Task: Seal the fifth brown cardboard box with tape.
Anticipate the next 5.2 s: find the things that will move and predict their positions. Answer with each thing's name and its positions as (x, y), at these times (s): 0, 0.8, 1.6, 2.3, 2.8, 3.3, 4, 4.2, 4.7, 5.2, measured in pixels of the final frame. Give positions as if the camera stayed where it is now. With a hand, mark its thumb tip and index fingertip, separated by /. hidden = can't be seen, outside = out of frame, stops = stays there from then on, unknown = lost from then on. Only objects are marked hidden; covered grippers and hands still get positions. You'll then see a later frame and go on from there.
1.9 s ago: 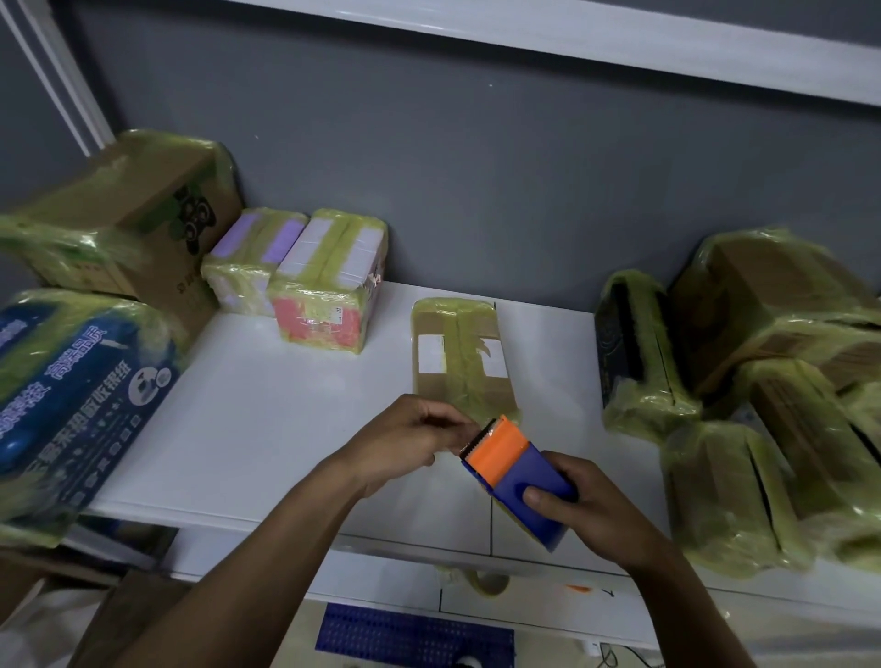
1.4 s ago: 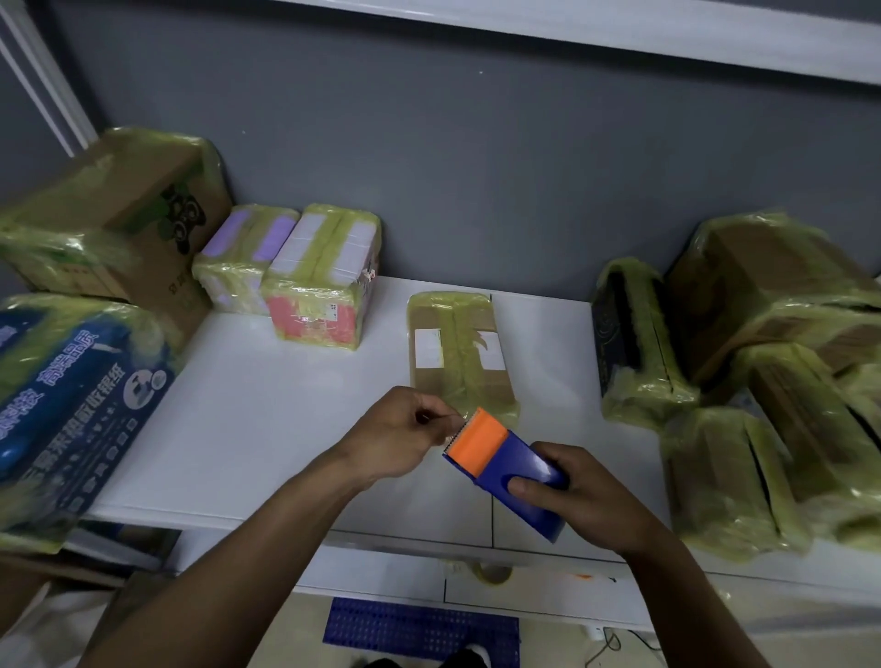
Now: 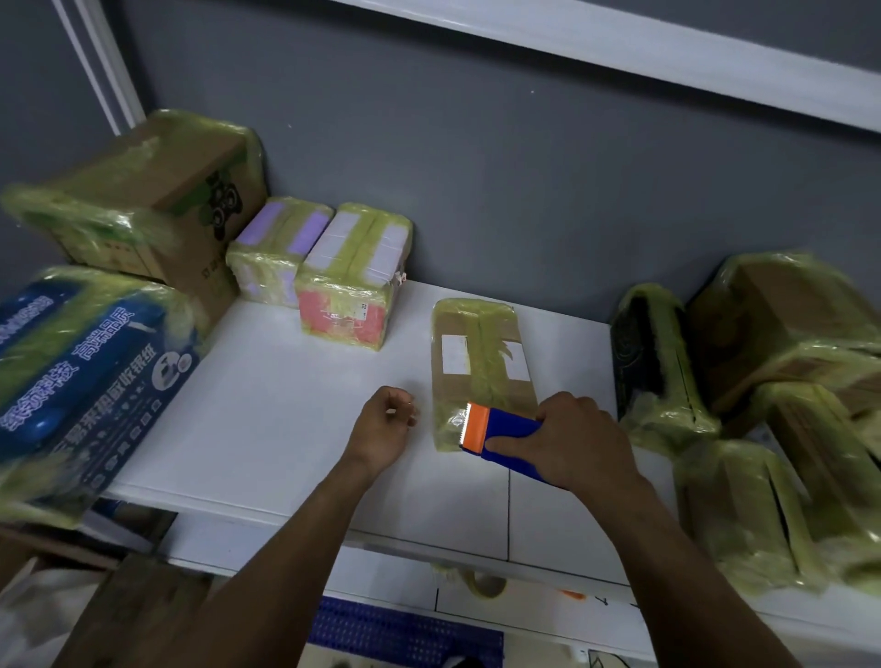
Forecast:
small brown cardboard box with white labels: (482, 369) (488, 366) (494, 371) (499, 370) (504, 373) (511, 373) stops
blue and orange tape dispenser: (512, 441) (519, 438) (554, 446) (566, 439) (593, 432) (618, 436) (615, 450) (631, 453) (657, 466) (613, 456)
left hand: (406, 405)/(409, 409) (451, 424)/(450, 387) (450, 438)/(475, 403) (482, 423)/(479, 402) (478, 442)/(512, 412) (519, 426)/(506, 409) (538, 432)/(522, 416) (527, 427)/(523, 414) (523, 432)/(531, 418) (547, 445)/(531, 426)
right hand: (485, 442)/(539, 421) (491, 435)/(540, 414) (526, 448)/(582, 432) (542, 441)/(582, 416) (561, 439)/(608, 421) (590, 446)/(628, 431) (591, 456)/(627, 443) (609, 460)/(641, 444) (631, 468)/(666, 465) (587, 460)/(628, 437)

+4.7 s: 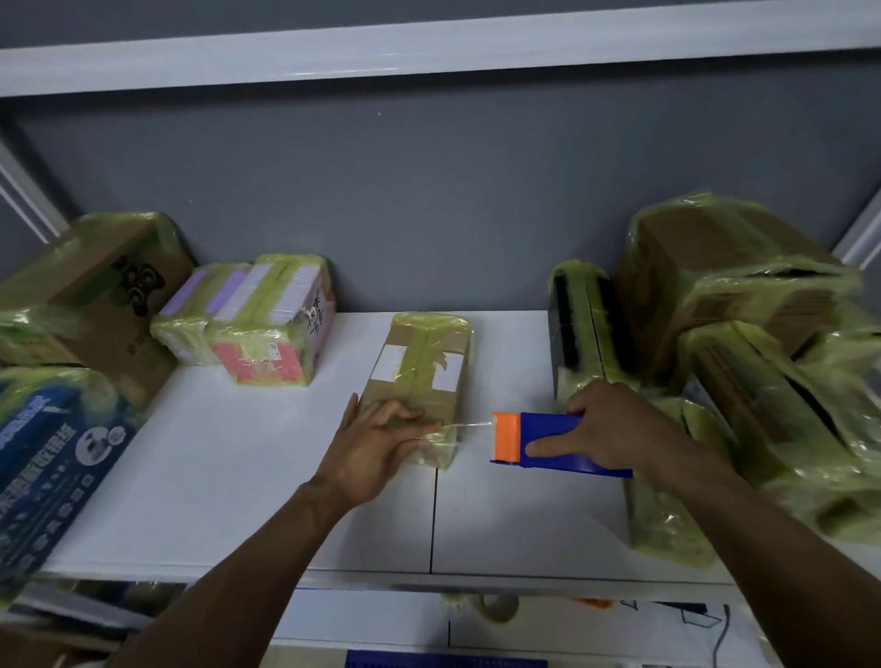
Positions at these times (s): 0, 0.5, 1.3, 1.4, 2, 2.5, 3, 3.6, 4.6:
small brown cardboard box with white labels: (418, 383) (418, 382) (410, 379) (409, 379) (400, 380) (402, 376) (418, 392) (441, 360) (438, 360)
blue and orange tape dispenser: (553, 442) (521, 441) (498, 443) (498, 443) (515, 419) (535, 395) (542, 370) (533, 377) (503, 438)
left hand: (419, 435)/(435, 419) (454, 443)/(438, 428) (464, 440)/(438, 413) (461, 438)/(438, 413) (447, 434)/(408, 401) (383, 439)/(397, 385) (406, 402)/(409, 373) (436, 423)/(450, 387) (427, 402)/(444, 407)
right hand: (522, 449)/(569, 439) (492, 451)/(537, 418) (473, 446)/(518, 433) (475, 443)/(519, 429) (500, 397)/(530, 434) (533, 369)/(537, 401) (539, 345)/(544, 369) (527, 355)/(527, 378) (498, 426)/(496, 433)

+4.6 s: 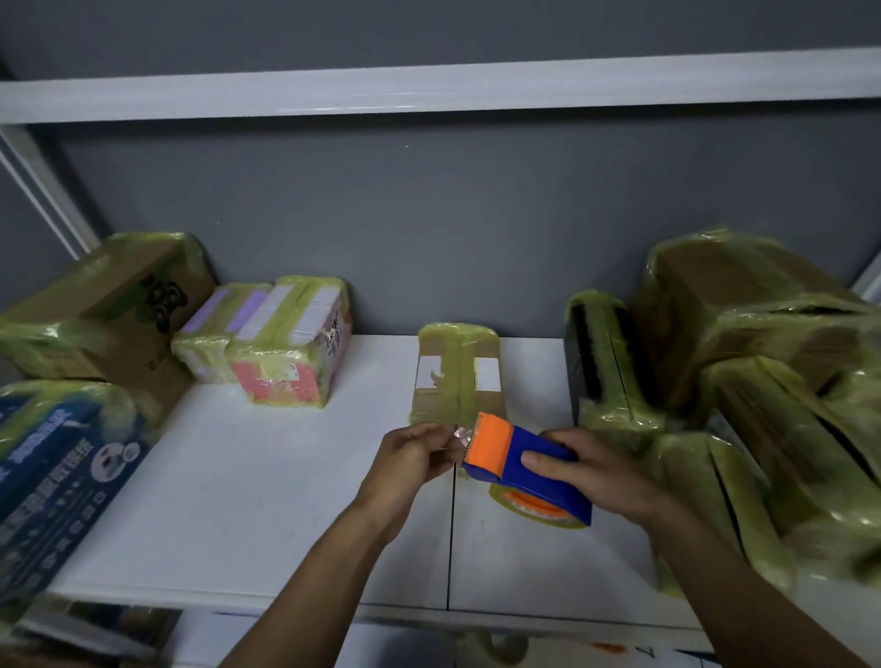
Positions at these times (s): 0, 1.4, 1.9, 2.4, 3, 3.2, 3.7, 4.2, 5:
small brown cardboard box with white labels: (458, 386) (458, 386) (458, 386) (459, 381) (450, 389) (453, 388) (456, 390) (461, 409) (459, 411)
blue and orange tape dispenser: (527, 470) (491, 445) (487, 437) (493, 436) (513, 438) (514, 440) (515, 441) (521, 464) (520, 473)
left hand: (449, 429)/(466, 435) (369, 419)/(364, 405) (399, 420)/(386, 412) (409, 407)/(433, 413) (438, 457)/(420, 402) (446, 451)/(442, 419) (438, 452)/(440, 422) (428, 473)/(441, 437) (444, 479)/(437, 470)
right hand: (524, 457)/(519, 463) (464, 443)/(502, 430) (456, 435)/(497, 411) (460, 432)/(501, 411) (486, 443)/(523, 423) (484, 446)/(521, 425) (487, 450)/(521, 426) (494, 473)/(535, 449) (494, 480)/(527, 454)

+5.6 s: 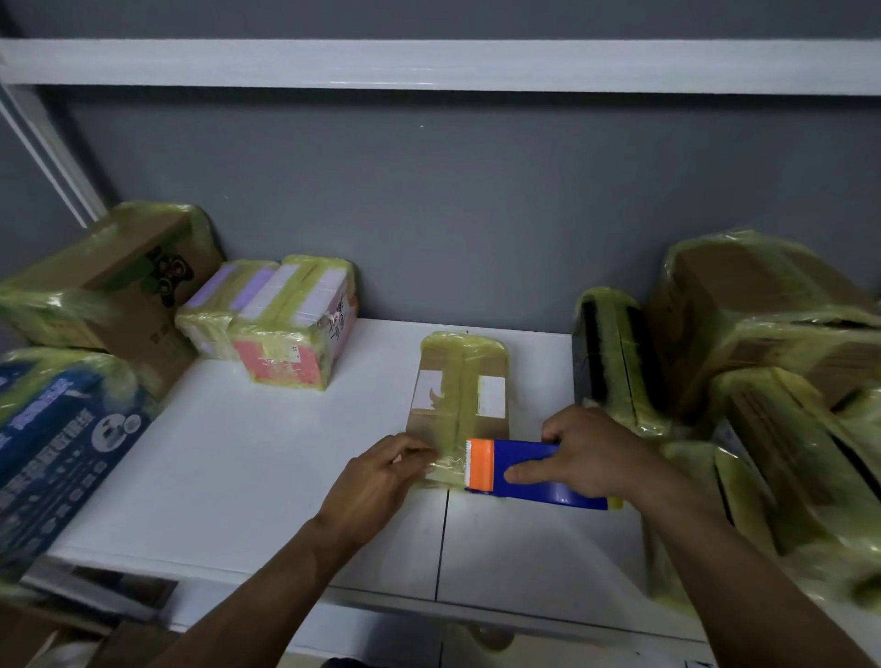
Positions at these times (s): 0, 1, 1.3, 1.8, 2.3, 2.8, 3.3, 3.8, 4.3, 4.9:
small brown cardboard box with white labels: (458, 405) (459, 404) (461, 403) (452, 410) (450, 406) (446, 400) (447, 400) (443, 395) (445, 387) (442, 384)
blue and orange tape dispenser: (530, 471) (538, 473) (538, 474) (532, 498) (525, 495) (534, 501) (546, 499) (518, 485) (512, 476) (501, 472)
left hand: (417, 481)/(437, 455) (436, 469)/(450, 450) (459, 477)/(461, 456) (423, 473)/(432, 460) (444, 481)/(450, 459) (413, 452)/(425, 445) (419, 456)/(425, 445) (452, 470)/(429, 439) (462, 452)/(444, 423) (455, 456)/(438, 419)
right hand: (503, 477)/(541, 459) (509, 480)/(548, 463) (507, 479)/(549, 466) (508, 504)/(546, 488) (500, 494)/(539, 490) (515, 505)/(548, 498) (523, 496)/(557, 487) (498, 484)/(536, 480) (491, 470)/(530, 475) (480, 464)/(522, 470)

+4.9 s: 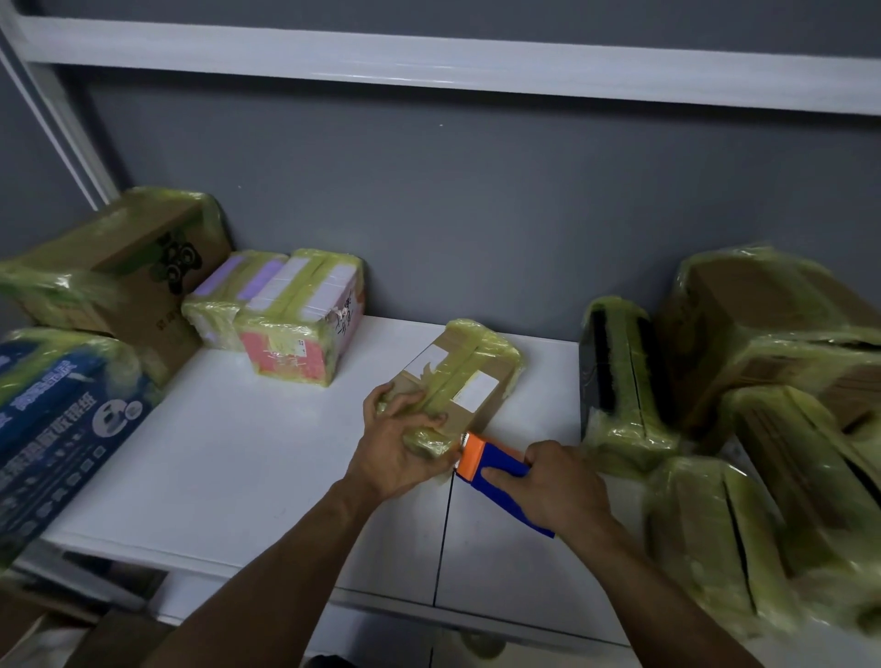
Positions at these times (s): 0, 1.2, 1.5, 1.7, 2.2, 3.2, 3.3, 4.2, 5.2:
small brown cardboard box with white labels: (450, 387) (417, 402) (418, 402) (417, 397) (473, 388) (472, 380) stops
blue and orange tape dispenser: (507, 479) (575, 449) (564, 447) (566, 444) (565, 441) (531, 471) (528, 475) (514, 455) (497, 431)
left hand: (460, 461)/(444, 422) (371, 444)/(377, 387) (418, 441)/(428, 383) (510, 438)/(463, 396) (479, 450)/(469, 402) (468, 420)/(478, 439) (460, 422)/(470, 443) (392, 417)/(398, 423) (421, 416)/(422, 421)
right hand: (485, 470)/(527, 479) (573, 426)/(575, 464) (560, 423)/(565, 459) (563, 418)/(568, 455) (562, 414)/(566, 448) (526, 457)/(528, 472) (523, 461)/(526, 473) (494, 445)/(537, 461) (465, 427)/(514, 415)

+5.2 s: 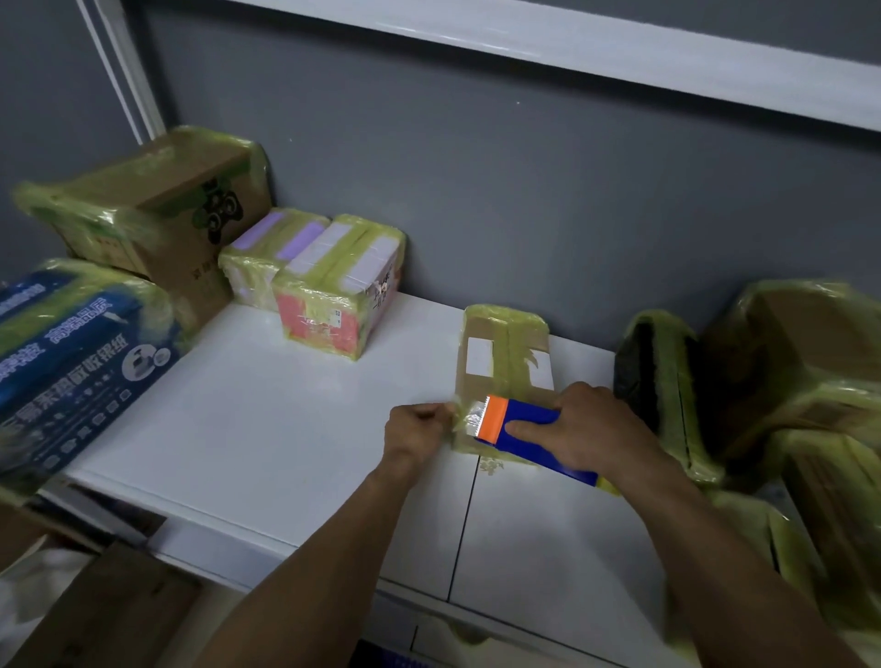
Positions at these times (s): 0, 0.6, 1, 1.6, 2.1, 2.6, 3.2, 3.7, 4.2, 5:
small brown cardboard box with white labels: (505, 376) (507, 378) (502, 377) (473, 377) (452, 385) (447, 383) (441, 383) (440, 378) (436, 375) (420, 404)
blue and orange tape dispenser: (535, 435) (537, 437) (551, 441) (560, 440) (570, 454) (563, 460) (565, 473) (521, 466) (507, 463) (516, 459)
left hand: (452, 406)/(452, 411) (465, 434)/(468, 389) (456, 428)/(462, 400) (453, 433)/(456, 409) (408, 427)/(433, 412) (448, 443)/(467, 416) (438, 446)/(439, 426) (468, 459)/(438, 398) (468, 442)/(431, 400) (453, 473)/(440, 423)
right hand: (504, 427)/(554, 421) (506, 426)/(551, 426) (523, 435)/(567, 433) (531, 435)/(573, 428) (543, 453)/(582, 440) (539, 456)/(576, 445) (539, 469)/(579, 461) (494, 463)/(536, 459) (486, 459)/(529, 459) (509, 434)/(513, 471)

